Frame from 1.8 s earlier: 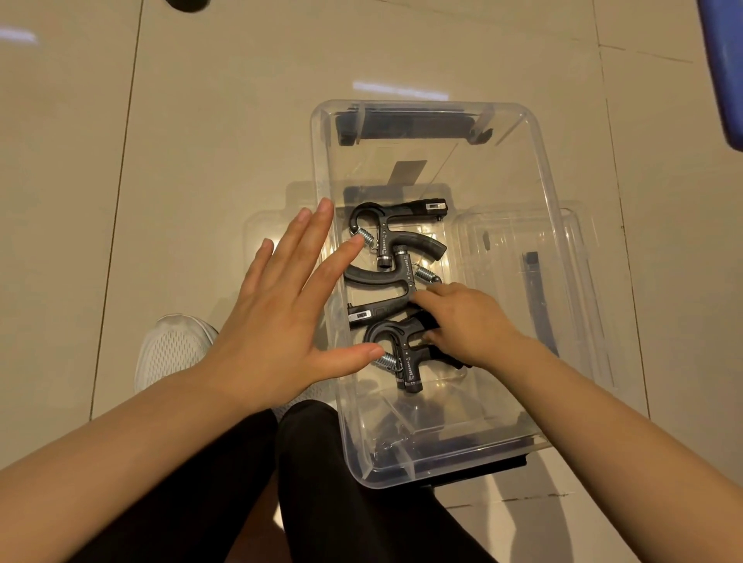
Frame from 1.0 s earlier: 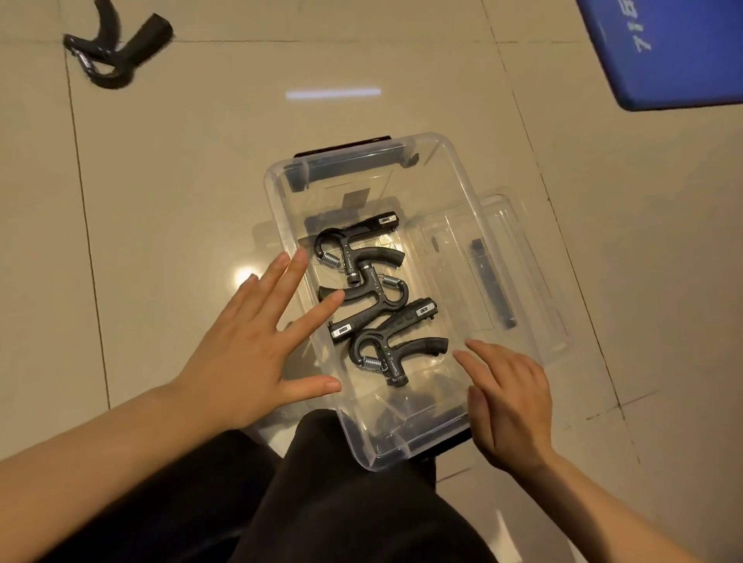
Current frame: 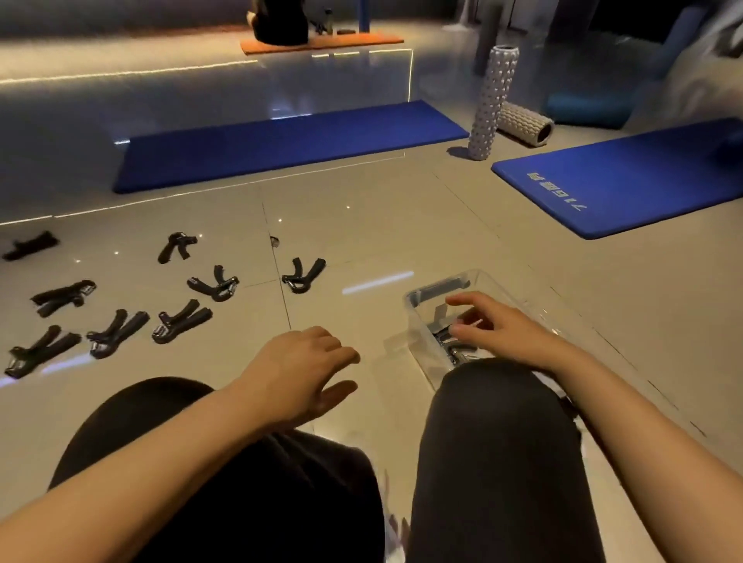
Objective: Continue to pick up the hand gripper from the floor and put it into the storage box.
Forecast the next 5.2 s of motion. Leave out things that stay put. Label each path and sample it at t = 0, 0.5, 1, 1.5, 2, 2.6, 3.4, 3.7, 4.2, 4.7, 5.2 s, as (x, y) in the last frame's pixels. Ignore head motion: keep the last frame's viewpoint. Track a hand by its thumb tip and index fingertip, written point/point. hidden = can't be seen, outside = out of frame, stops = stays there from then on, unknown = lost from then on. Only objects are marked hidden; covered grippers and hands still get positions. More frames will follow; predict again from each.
left hand: (358, 383)/(358, 367) (74, 403)/(100, 364) outside outside outside outside outside outside outside outside outside
right hand: (449, 329)/(439, 300) (117, 329)/(124, 316) outside outside outside outside outside outside outside outside outside

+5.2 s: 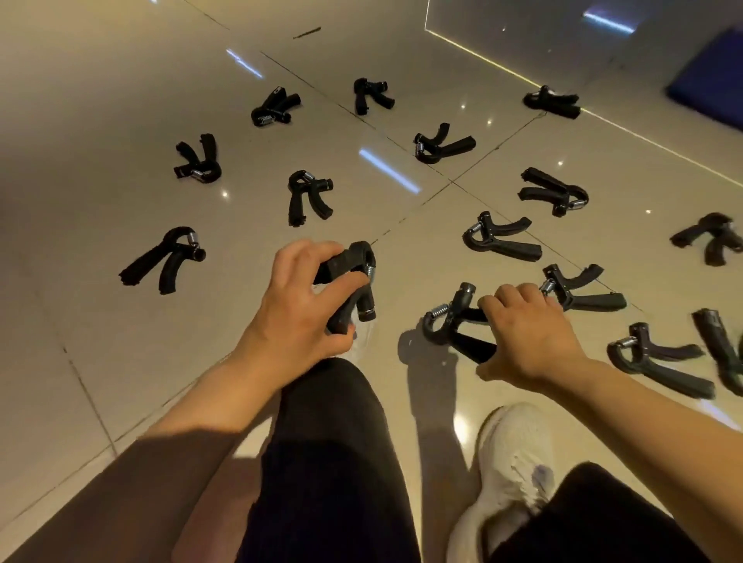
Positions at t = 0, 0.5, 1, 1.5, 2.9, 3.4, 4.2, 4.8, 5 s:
black hand gripper: (460, 324) hidden hidden hidden outside outside hidden hidden hidden

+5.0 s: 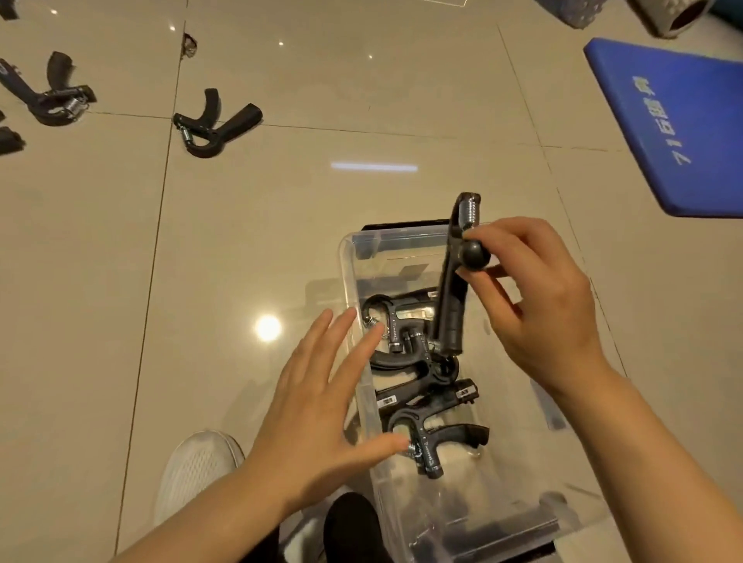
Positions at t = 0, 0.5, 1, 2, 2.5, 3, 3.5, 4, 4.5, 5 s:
black hand gripper: (456, 269) (420, 362) (414, 368) (403, 313) (417, 375) stops
black hand gripper: (215, 125) (215, 125) (215, 125) (215, 125) (215, 125) (215, 125) (215, 125) (215, 125) (209, 117) (212, 159)
left hand: (417, 434)/(387, 319) (410, 451)/(381, 331) (408, 454)/(383, 334) (408, 447)/(383, 332) (62, 436)/(104, 33) unknown
right hand: (472, 260)/(469, 232) (423, 408)/(401, 399) (442, 403)/(432, 345) (435, 327)/(419, 289) (394, 361)/(369, 263) unknown

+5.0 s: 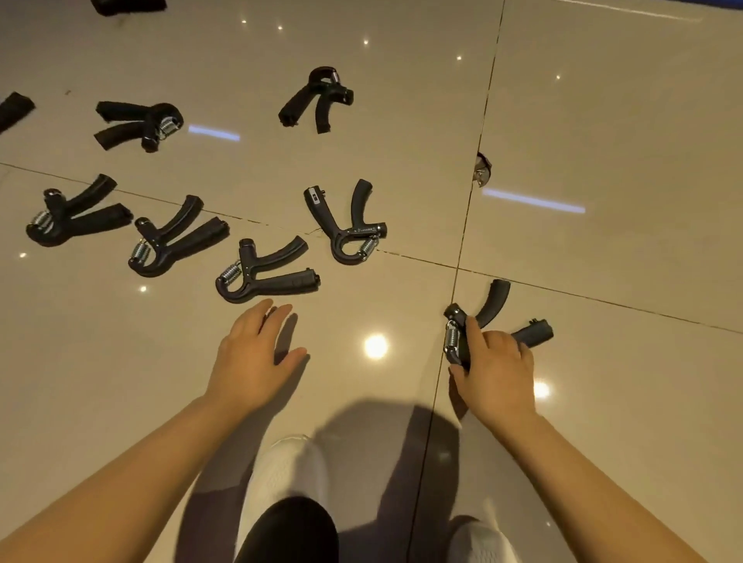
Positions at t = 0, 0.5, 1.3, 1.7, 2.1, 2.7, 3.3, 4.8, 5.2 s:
black hand gripper: (490, 327) (455, 373) (443, 378) (473, 417) (614, 533) hidden hidden outside outside
black hand gripper: (265, 273) (270, 277) (299, 334) (322, 371) (427, 486) hidden hidden outside outside
left hand: (307, 345)/(287, 309) (321, 298)/(294, 249) (355, 378)/(360, 315) (367, 424)/(382, 369) outside/(482, 533) unknown
right hand: (454, 369)/(471, 324) (421, 432)/(436, 373) (498, 408)/(460, 346) (533, 468)/(503, 397) outside/(690, 550) unknown

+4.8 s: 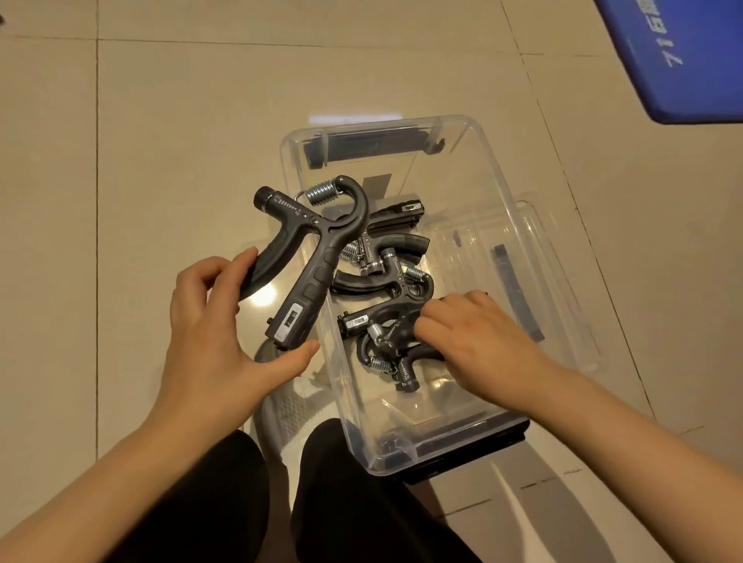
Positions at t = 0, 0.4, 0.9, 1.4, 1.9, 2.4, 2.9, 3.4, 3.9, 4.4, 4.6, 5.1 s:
black hand gripper: (409, 331) (404, 338) (404, 353) (403, 353) (401, 355) (407, 353) stops
black hand gripper: (311, 244) (314, 244) (313, 245) (312, 245) (311, 245) (316, 219) (420, 238) (378, 280) (368, 294) (386, 296) (381, 283) (383, 289)
left hand: (313, 347)/(258, 244) (311, 344)/(257, 244) (310, 344)/(255, 244) (310, 344)/(256, 245) (312, 345)/(254, 243) (336, 339)/(288, 242) (353, 373)/(330, 267) (351, 376)/(331, 265) stops
right hand: (455, 348)/(428, 339) (433, 354)/(414, 307) (422, 370)/(397, 310) (419, 361)/(395, 311) (393, 338)/(395, 282) (315, 269)/(339, 253) (450, 244)/(450, 220) (382, 279)/(408, 297) (368, 333)/(329, 265) (390, 288)/(382, 270) (384, 276)/(384, 256) (400, 286)/(392, 274)

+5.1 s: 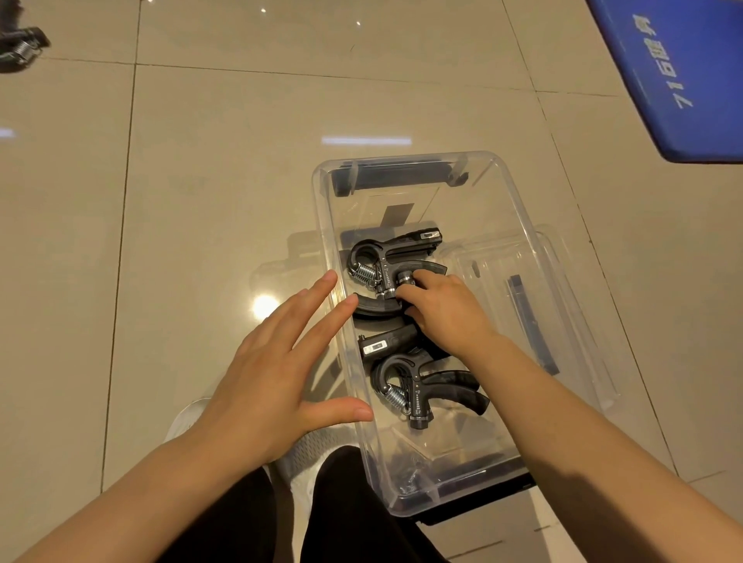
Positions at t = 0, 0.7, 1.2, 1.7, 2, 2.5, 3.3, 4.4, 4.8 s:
black hand gripper: (20, 41) (20, 41) (20, 41) (20, 41) (20, 41) (20, 41) (20, 41) (33, 126) (34, 130)
right hand: (416, 313)/(408, 300) (479, 327)/(462, 314) unknown

